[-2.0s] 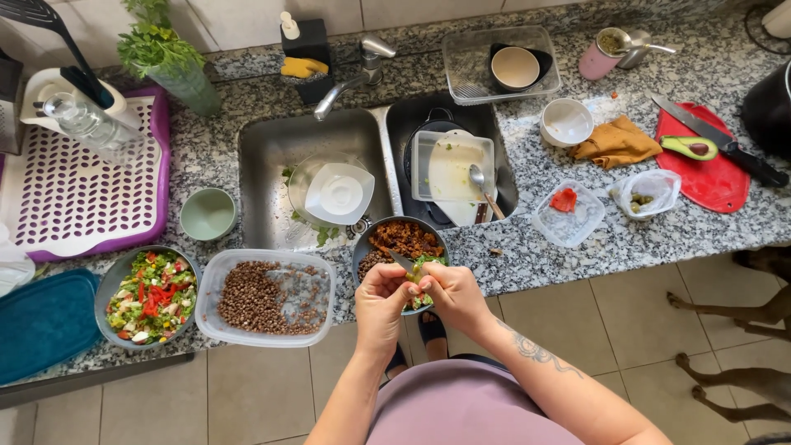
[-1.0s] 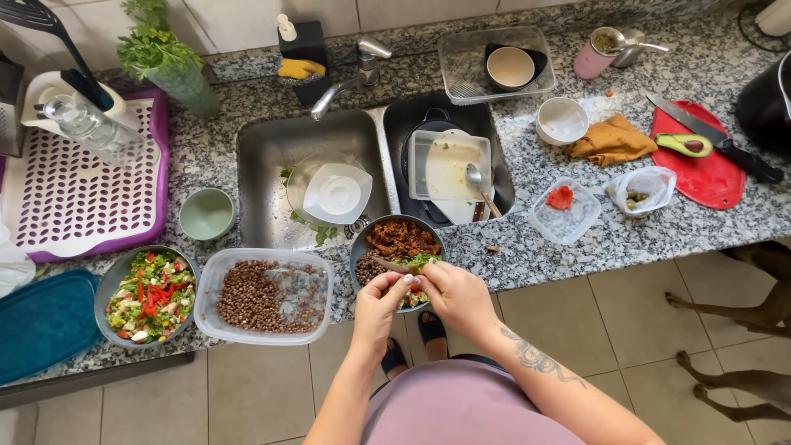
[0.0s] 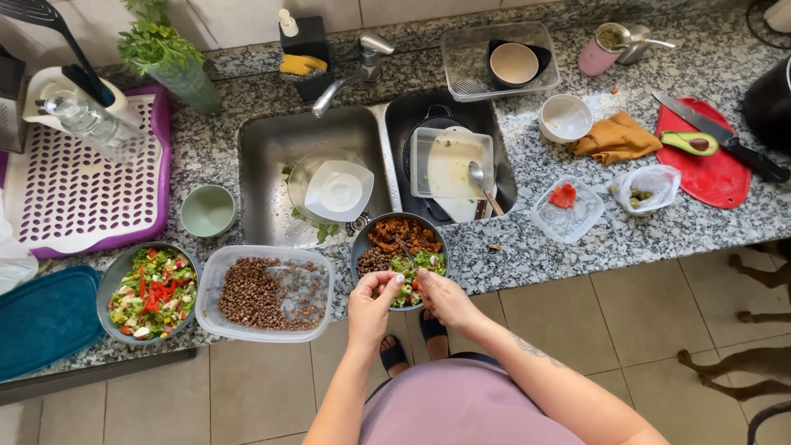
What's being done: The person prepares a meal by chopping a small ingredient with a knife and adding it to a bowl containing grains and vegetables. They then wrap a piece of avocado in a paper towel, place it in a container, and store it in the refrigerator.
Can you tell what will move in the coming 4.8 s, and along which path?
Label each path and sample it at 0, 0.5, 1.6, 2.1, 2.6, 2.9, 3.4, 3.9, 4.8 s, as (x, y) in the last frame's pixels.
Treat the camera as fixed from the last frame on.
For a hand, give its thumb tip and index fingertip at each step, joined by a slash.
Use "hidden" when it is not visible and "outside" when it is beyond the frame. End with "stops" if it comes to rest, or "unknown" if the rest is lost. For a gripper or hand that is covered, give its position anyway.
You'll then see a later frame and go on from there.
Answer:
small knife with cream handle: (415, 266) (417, 269) (437, 256) (423, 269) (429, 267) (427, 268) (418, 267) (414, 268) (414, 274)
left hand: (403, 278)/(401, 277) (405, 279)/(405, 278) (388, 289)/(399, 266) (416, 279)/(414, 267) (415, 280)/(413, 268) (416, 284)/(414, 272) (412, 280)/(410, 272) (416, 279)/(409, 267) (398, 278)/(397, 271)
right hand: (422, 265)/(426, 295) (419, 267)/(428, 297) (448, 244)/(434, 281) (420, 280)/(431, 282) (425, 280)/(437, 279) (424, 281)/(437, 278) (424, 279)/(437, 276) (424, 276)/(430, 294) (422, 280)/(426, 302)

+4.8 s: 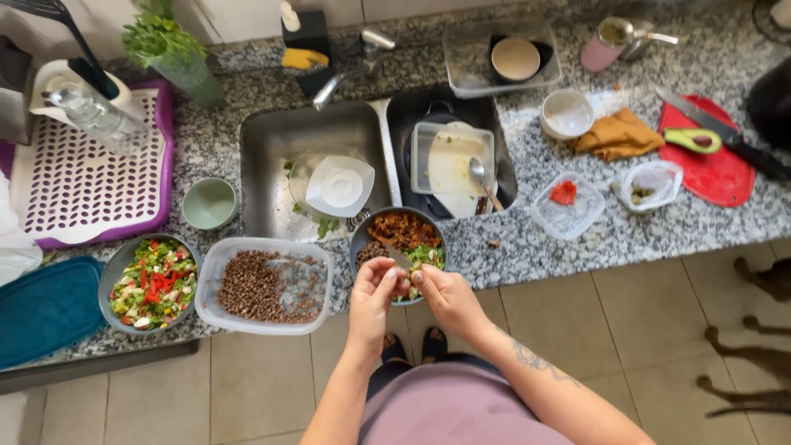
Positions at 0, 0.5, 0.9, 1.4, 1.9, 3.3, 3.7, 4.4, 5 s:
small knife with cream handle: (409, 267) (428, 271) (418, 267) (416, 270) (417, 269) (444, 268) (419, 276) stops
left hand: (394, 271)/(393, 264) (412, 281)/(417, 281) (417, 280)/(416, 276) (406, 287)/(404, 281) (409, 282)/(407, 277) (385, 292)/(392, 266) (404, 284)/(401, 272) (413, 286)/(416, 280) (412, 285)/(412, 280)
right hand: (417, 273)/(422, 295) (422, 285)/(441, 285) (422, 271)/(424, 296) (422, 268)/(427, 296) (421, 267)/(427, 298) (446, 249)/(438, 285) (416, 288)/(426, 291) (418, 292)/(430, 285) (420, 283)/(430, 289)

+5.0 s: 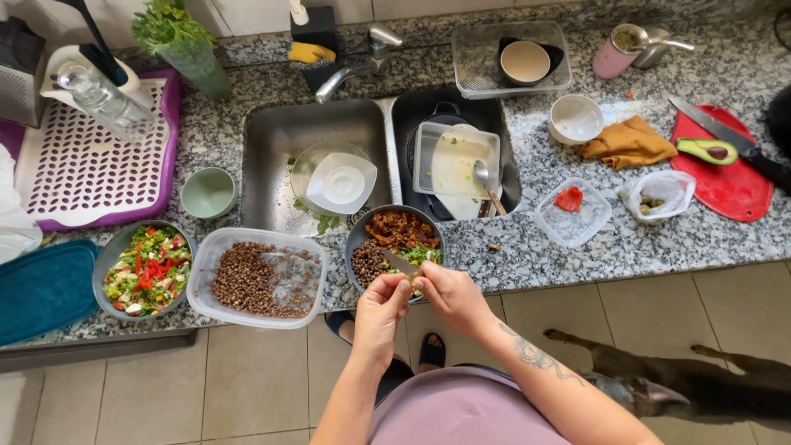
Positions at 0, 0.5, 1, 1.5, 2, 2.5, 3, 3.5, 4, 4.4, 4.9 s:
left hand: (407, 282)/(408, 278) (412, 289)/(407, 284) (393, 273)/(391, 266) (397, 274)/(398, 272) (407, 279)/(410, 268) (405, 275)/(407, 269) stops
right hand: (415, 281)/(425, 287) (415, 282)/(428, 295) (414, 263)/(425, 295) (408, 283)/(421, 284) (412, 280)/(429, 277) (415, 277)/(426, 279) (412, 285)/(424, 283) (413, 283)/(424, 289) (409, 279)/(422, 291) stops

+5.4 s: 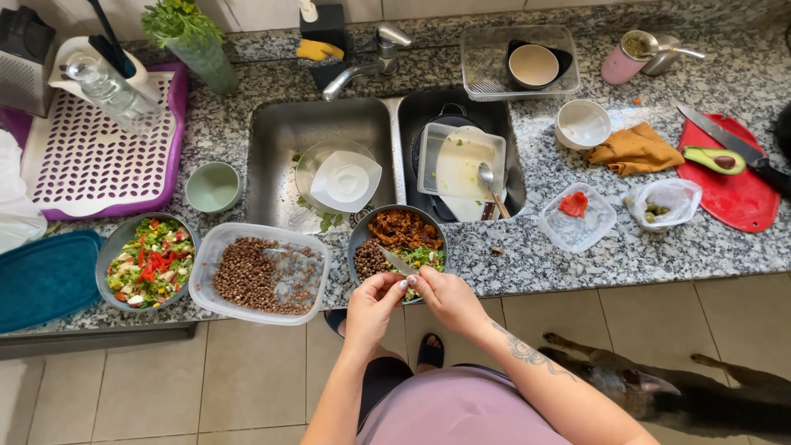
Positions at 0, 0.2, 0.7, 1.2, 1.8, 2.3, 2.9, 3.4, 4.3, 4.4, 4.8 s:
small knife with cream handle: (409, 272) (410, 264) (399, 277) (429, 263) (463, 241) (479, 241) (511, 239) (733, 216) (697, 181) stops
clear plastic bag of olives: (664, 205) (664, 205) (664, 205) (664, 205) (664, 205) (664, 205) (664, 205) (664, 205) (662, 204) (670, 203) (687, 187)
left hand: (408, 282)/(407, 278) (404, 280)/(404, 275) (401, 286)/(402, 282) (398, 281)/(407, 273) (385, 286)/(386, 264) (386, 268)/(386, 269) (483, 234)/(484, 235) (701, 201)/(699, 192) (670, 185)/(663, 173) (682, 181)/(670, 177) (698, 163)/(693, 161)
right hand: (412, 278)/(425, 290) (417, 268)/(420, 294) (404, 278)/(416, 302) (440, 250)/(433, 291) (459, 265)/(468, 259) (483, 253)/(488, 255) (519, 245)/(524, 252) (722, 219)/(726, 215) (716, 195)/(730, 165) (732, 191)/(735, 184) (741, 185)/(741, 173)

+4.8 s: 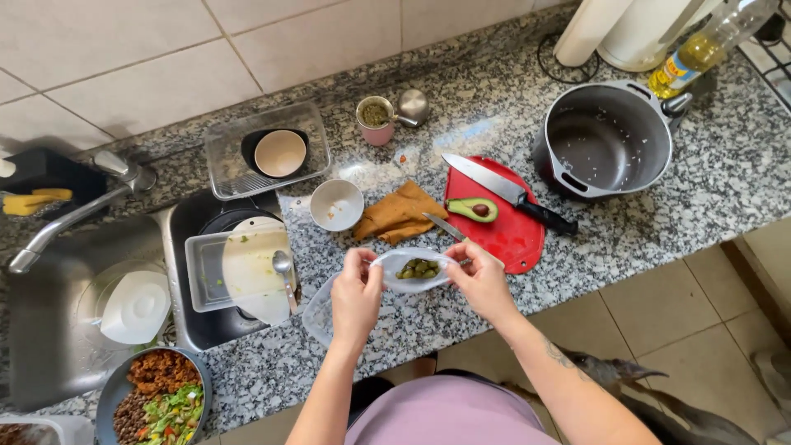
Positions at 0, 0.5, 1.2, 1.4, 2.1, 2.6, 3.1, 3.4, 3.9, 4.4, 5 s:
clear plastic bag of olives: (414, 269) (403, 289) (355, 396) (318, 403) (315, 399) (400, 349) (455, 320) (445, 313) (429, 303) (415, 294) (415, 294)
paper towel roll on black wire holder: (590, 28) (590, 28) (590, 28) (590, 28) (590, 28) (590, 28) (590, 28) (590, 28) (581, 27) (493, 110) (510, 79)
left hand: (378, 268)/(380, 263) (444, 311)/(431, 281) (336, 425)/(332, 419) (284, 414)/(296, 388) (301, 416)/(293, 410) (384, 351)/(386, 354) (466, 300)/(468, 320) (429, 279)/(420, 283) (449, 188)/(433, 181) (523, 99)/(490, 45) (460, 194)/(451, 174)
right hand: (445, 267)/(445, 254) (398, 292)/(394, 276) (361, 341)/(352, 341) (337, 391)/(319, 388) (293, 407)/(284, 403) (399, 369)/(406, 336) (477, 293)/(482, 287) (509, 236)/(506, 217) outside (519, 47)/(521, 57) (545, 14)/(532, 13)

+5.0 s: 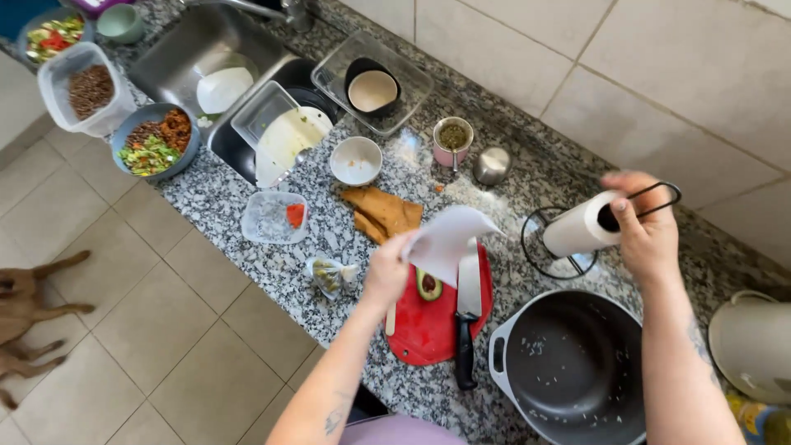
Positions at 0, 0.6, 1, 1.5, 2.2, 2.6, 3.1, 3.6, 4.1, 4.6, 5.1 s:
white paper towel sheet: (445, 241) (383, 273) (407, 288) (423, 281) (414, 279) (409, 273) (419, 273) (421, 281) (434, 264) (422, 276) (360, 306)
left hand: (409, 247)/(423, 228) (352, 264)/(351, 243) (375, 275)/(378, 273) (411, 247)/(417, 249) (390, 261)/(402, 262) (382, 264)/(394, 264) (417, 246)/(411, 254) (434, 243)/(426, 248) (421, 298)/(431, 271) (406, 310)/(414, 256) (354, 279)/(358, 288)
right hand: (620, 198)/(619, 187) (437, 272)/(427, 266) (439, 282)/(447, 265) (443, 301)/(442, 290) (448, 266)/(448, 252) (417, 275)/(433, 264) (429, 283)/(435, 273) (435, 274)/(443, 273) (433, 286)/(446, 281) (405, 289)/(438, 278) (364, 335)/(363, 295)

